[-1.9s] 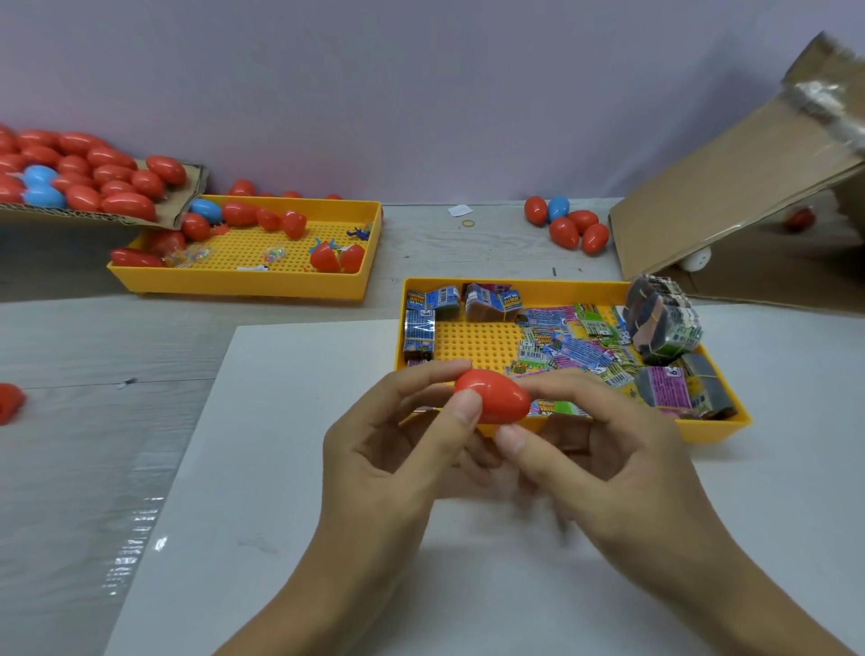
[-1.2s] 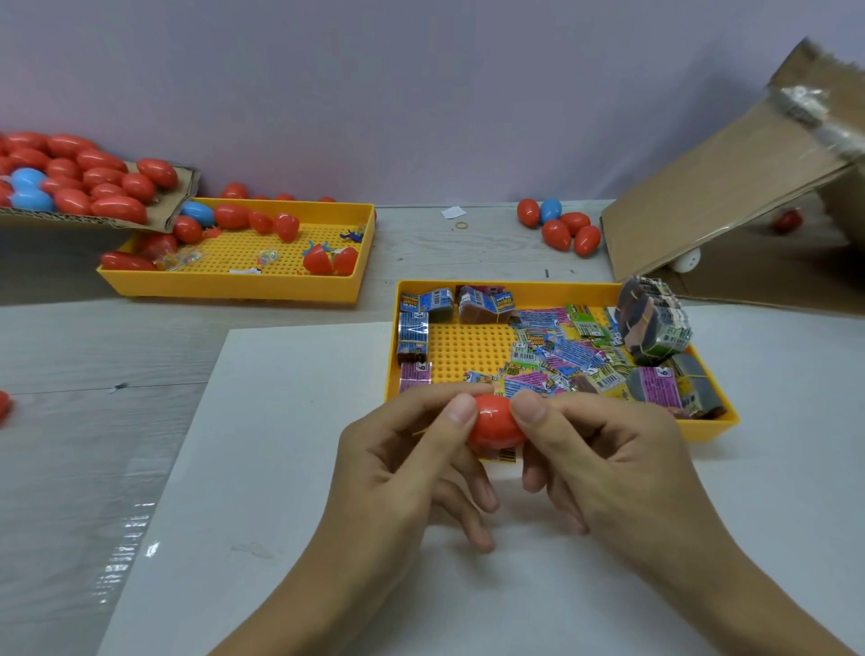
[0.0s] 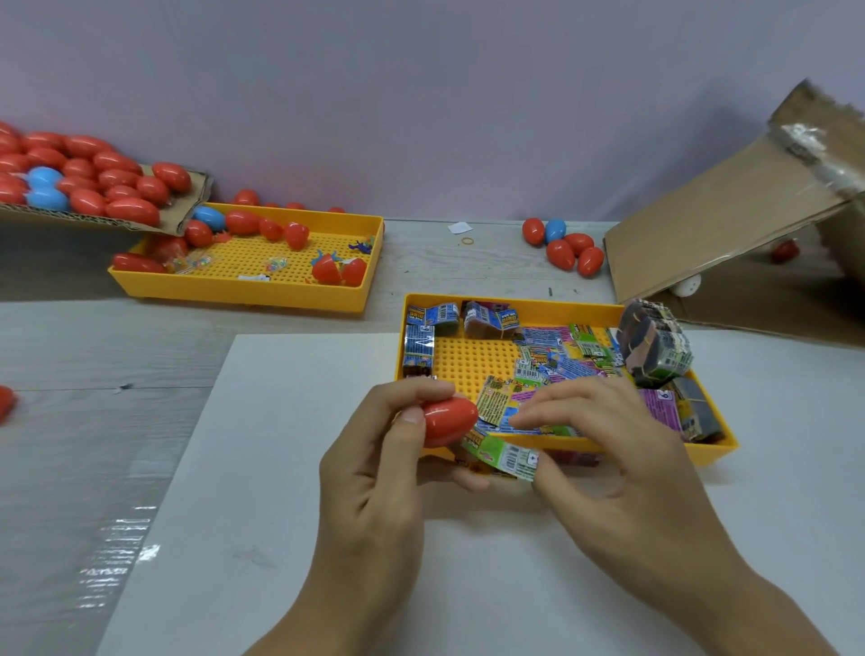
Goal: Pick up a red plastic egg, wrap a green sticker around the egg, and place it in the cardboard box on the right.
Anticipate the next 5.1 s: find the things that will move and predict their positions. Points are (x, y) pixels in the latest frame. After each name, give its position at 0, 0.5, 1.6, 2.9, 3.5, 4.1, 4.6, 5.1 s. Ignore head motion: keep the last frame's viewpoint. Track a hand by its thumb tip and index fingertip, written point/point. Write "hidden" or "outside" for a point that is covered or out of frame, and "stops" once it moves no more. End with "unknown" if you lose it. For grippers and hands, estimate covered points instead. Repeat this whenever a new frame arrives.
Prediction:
red plastic egg: (445, 419) (400, 423) (452, 432) (463, 466) (475, 450) (478, 442) (483, 452) (487, 450)
green sticker: (503, 456) hidden (536, 422) (530, 458) (534, 451) (529, 466) (535, 474) (536, 477)
left hand: (405, 410)/(455, 398) (361, 409)/(415, 402) (460, 422)/(494, 399) (513, 475)/(516, 479) (509, 474)/(499, 418) (496, 460)/(509, 405) (509, 466)/(511, 404) (507, 471)/(508, 390)
right hand: (540, 450)/(513, 427) (485, 510)/(495, 482) (578, 411)/(539, 462) (532, 463)/(523, 446) (523, 449)/(512, 426) (536, 456)/(530, 464) (553, 458)/(523, 433) (541, 455)/(523, 429)

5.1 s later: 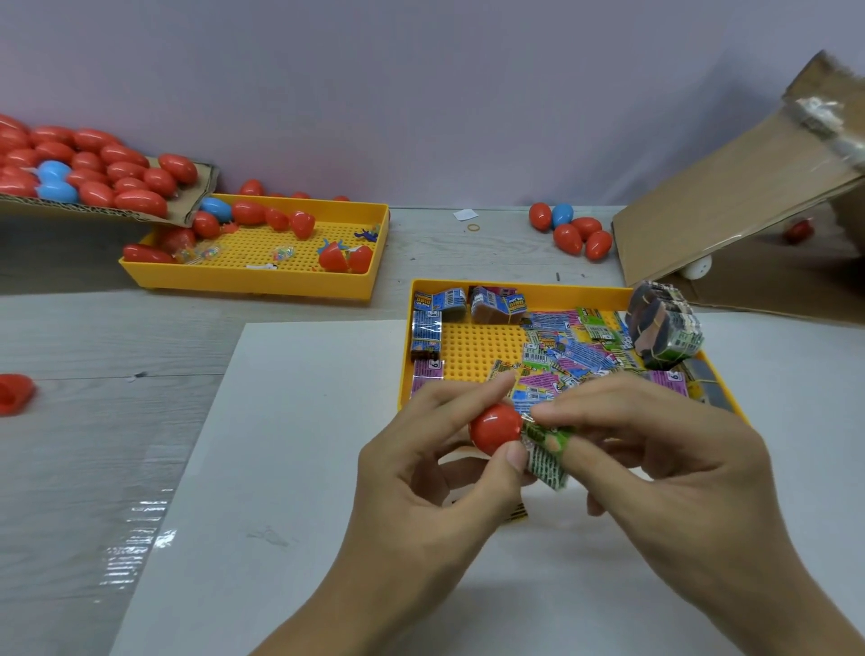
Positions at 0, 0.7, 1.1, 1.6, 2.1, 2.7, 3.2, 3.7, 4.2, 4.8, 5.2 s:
red plastic egg: (496, 429) (500, 430) (492, 426) (510, 433) (501, 422) (482, 418) (506, 430) (503, 428) (498, 423) (503, 424) (506, 430)
green sticker: (545, 454) (550, 452) (542, 442) (555, 446) (555, 454) (532, 423) (555, 440) (556, 431) (546, 425) (549, 433) (546, 442)
left hand: (516, 449)/(516, 370) (523, 453)/(523, 371) (513, 442)/(511, 361) (524, 444)/(516, 387) (510, 437)/(497, 377) (495, 429)/(493, 381) (528, 446)/(505, 385) (527, 441)/(513, 389) (523, 446)/(508, 375) (520, 444)/(514, 376) (518, 443)/(526, 382)
right hand: (550, 434)/(532, 407) (552, 426)/(529, 408) (556, 425)/(535, 390) (551, 444)/(553, 426) (567, 435)/(525, 416) (545, 428)/(543, 417) (545, 434)/(543, 415) (576, 438)/(540, 408) (563, 435)/(527, 408) (567, 438)/(538, 417) (545, 437)/(523, 414)

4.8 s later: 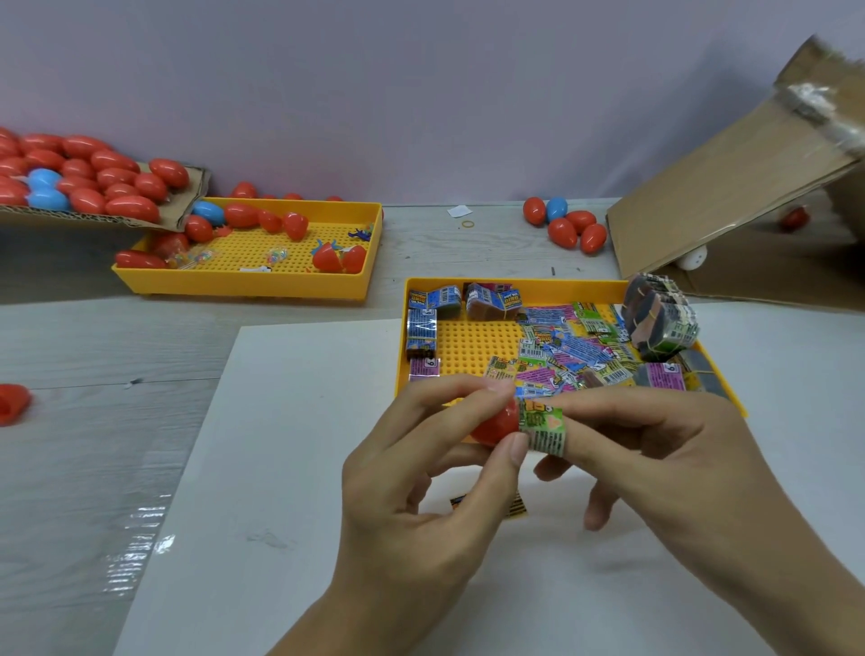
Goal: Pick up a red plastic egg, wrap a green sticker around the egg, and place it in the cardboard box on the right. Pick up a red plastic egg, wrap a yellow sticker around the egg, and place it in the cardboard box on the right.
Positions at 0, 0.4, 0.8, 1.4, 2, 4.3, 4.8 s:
red plastic egg: (497, 421) (501, 427) (519, 433) (538, 440) (543, 446) hidden hidden
green sticker: (543, 429) (541, 438) (563, 450) (572, 451) (569, 451) hidden hidden
red plastic egg: (241, 215) (241, 215) (241, 215) (241, 215) (241, 215) (241, 215) (303, 267)
right hand: (561, 433)/(532, 412) (541, 432)/(518, 410) (544, 424)/(527, 436) (558, 410)/(516, 416) (557, 413)/(513, 428) unknown

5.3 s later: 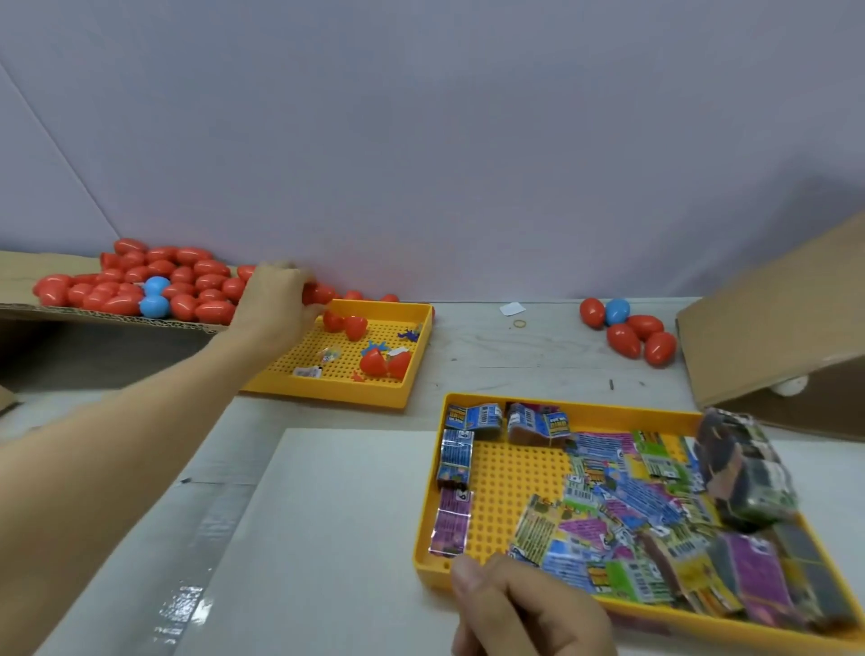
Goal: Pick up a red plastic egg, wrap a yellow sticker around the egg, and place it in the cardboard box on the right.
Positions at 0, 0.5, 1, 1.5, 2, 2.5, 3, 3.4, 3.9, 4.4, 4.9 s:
red plastic egg: (410, 450) (497, 556) (519, 587) (517, 581) (528, 597) (528, 594) (516, 585) outside (484, 574) (469, 580) (472, 589)

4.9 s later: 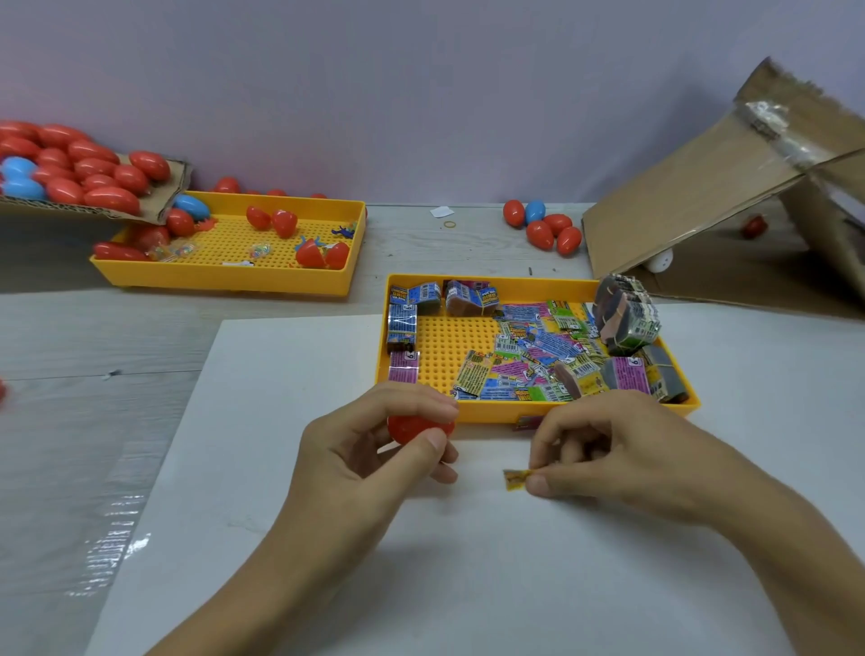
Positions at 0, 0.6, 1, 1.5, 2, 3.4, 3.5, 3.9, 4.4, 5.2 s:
red plastic egg: (420, 427) (416, 433) (400, 423) (408, 424) (415, 413) (433, 417) (430, 415) (422, 418) (433, 423) (441, 427)
yellow sticker: (520, 479) (451, 428) (449, 425) (457, 428) (453, 425) (464, 437) (467, 435) (468, 424) (465, 431) (468, 436)
left hand: (443, 436)/(460, 423) (461, 435)/(464, 429) (437, 418)/(449, 417) (442, 412)/(472, 405) (441, 435)/(439, 442) (448, 440)/(458, 458) (450, 438)/(465, 446) (442, 438)/(431, 362) (442, 438)/(456, 392) (451, 450)/(461, 377)
right hand: (521, 490)/(529, 471) (476, 435)/(465, 463) (476, 440)/(459, 455) (474, 451)/(465, 445) (484, 455)/(466, 442) (486, 436)/(465, 411) (489, 432)/(474, 389) (491, 421)/(469, 387) (465, 444)/(461, 406) (490, 444)/(468, 420)

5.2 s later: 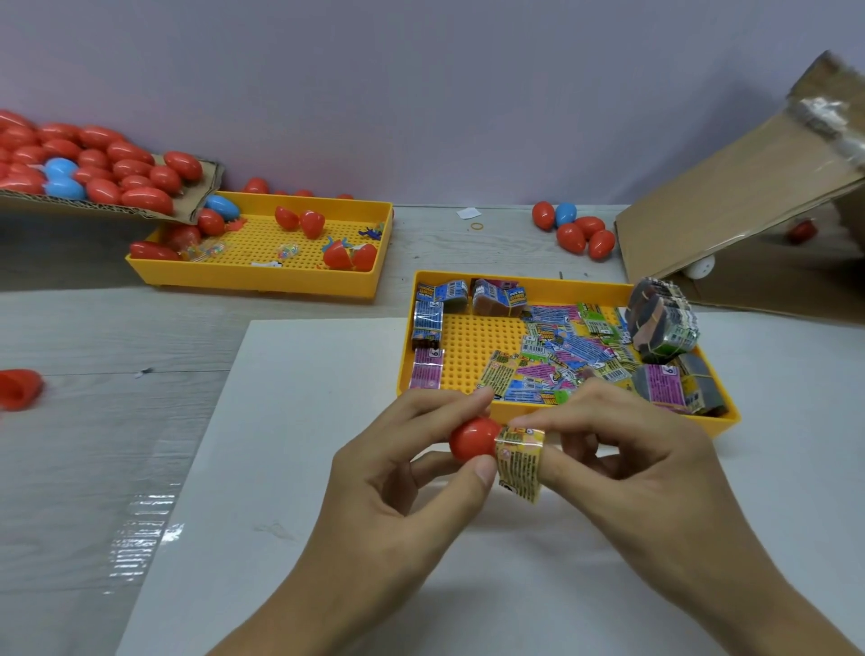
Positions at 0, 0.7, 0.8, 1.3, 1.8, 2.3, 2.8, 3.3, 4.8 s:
red plastic egg: (476, 441) (475, 445) (481, 451) (495, 459) (516, 465) (524, 468) (525, 469) (512, 436) (542, 355)
yellow sticker: (519, 461) (517, 454) (521, 456) (535, 474) (548, 474) (549, 477) (542, 476) (529, 439) (544, 355)
left hand: (486, 466)/(497, 389) (493, 468)/(489, 403) (502, 466)/(492, 405) (508, 472)/(495, 409) (518, 495)/(509, 420) (518, 486)/(518, 416) (517, 491)/(512, 417) (510, 474)/(489, 372) (497, 462)/(494, 412)
right hand: (530, 463)/(506, 435) (534, 455)/(522, 441) (535, 454)/(519, 442) (528, 444)/(503, 460) (536, 446)/(491, 461) (537, 448)/(490, 459) (530, 441)/(489, 457) (529, 450)/(502, 425) (559, 391)/(556, 335)

